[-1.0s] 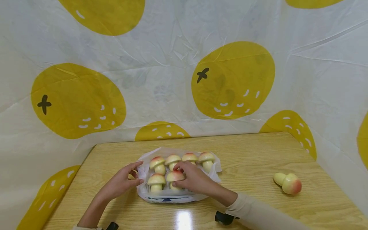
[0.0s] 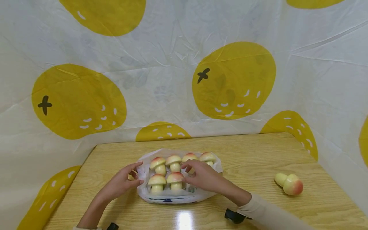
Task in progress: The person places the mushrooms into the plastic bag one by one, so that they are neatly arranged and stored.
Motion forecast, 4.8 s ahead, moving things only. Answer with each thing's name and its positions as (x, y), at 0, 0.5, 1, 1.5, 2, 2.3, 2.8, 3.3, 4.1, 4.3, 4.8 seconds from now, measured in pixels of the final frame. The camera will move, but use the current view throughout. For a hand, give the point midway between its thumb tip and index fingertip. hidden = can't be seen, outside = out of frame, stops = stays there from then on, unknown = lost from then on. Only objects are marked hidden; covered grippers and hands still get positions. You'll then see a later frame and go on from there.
cream mushroom with red-tipped cap: (290, 183) (290, 183) (290, 183) (290, 183) (290, 183) (290, 183) (290, 183) (289, 184) (276, 177) stops
right hand: (185, 175) (199, 172) (221, 174) (242, 176) (261, 176) (272, 175) (286, 175) (290, 179) (281, 175) stops

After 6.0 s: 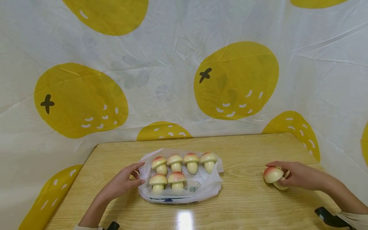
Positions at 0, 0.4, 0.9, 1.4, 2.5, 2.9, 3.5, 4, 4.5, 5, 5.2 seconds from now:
cream mushroom with red-tipped cap: (275, 177) (272, 173) (264, 168) (250, 164) (218, 162) (208, 162) (198, 164) (194, 170) (195, 176) (196, 180) (196, 180)
right hand: (276, 175) (272, 171) (266, 166) (255, 161) (221, 161) (211, 161) (201, 164) (194, 170) (198, 176) (198, 179) (198, 179)

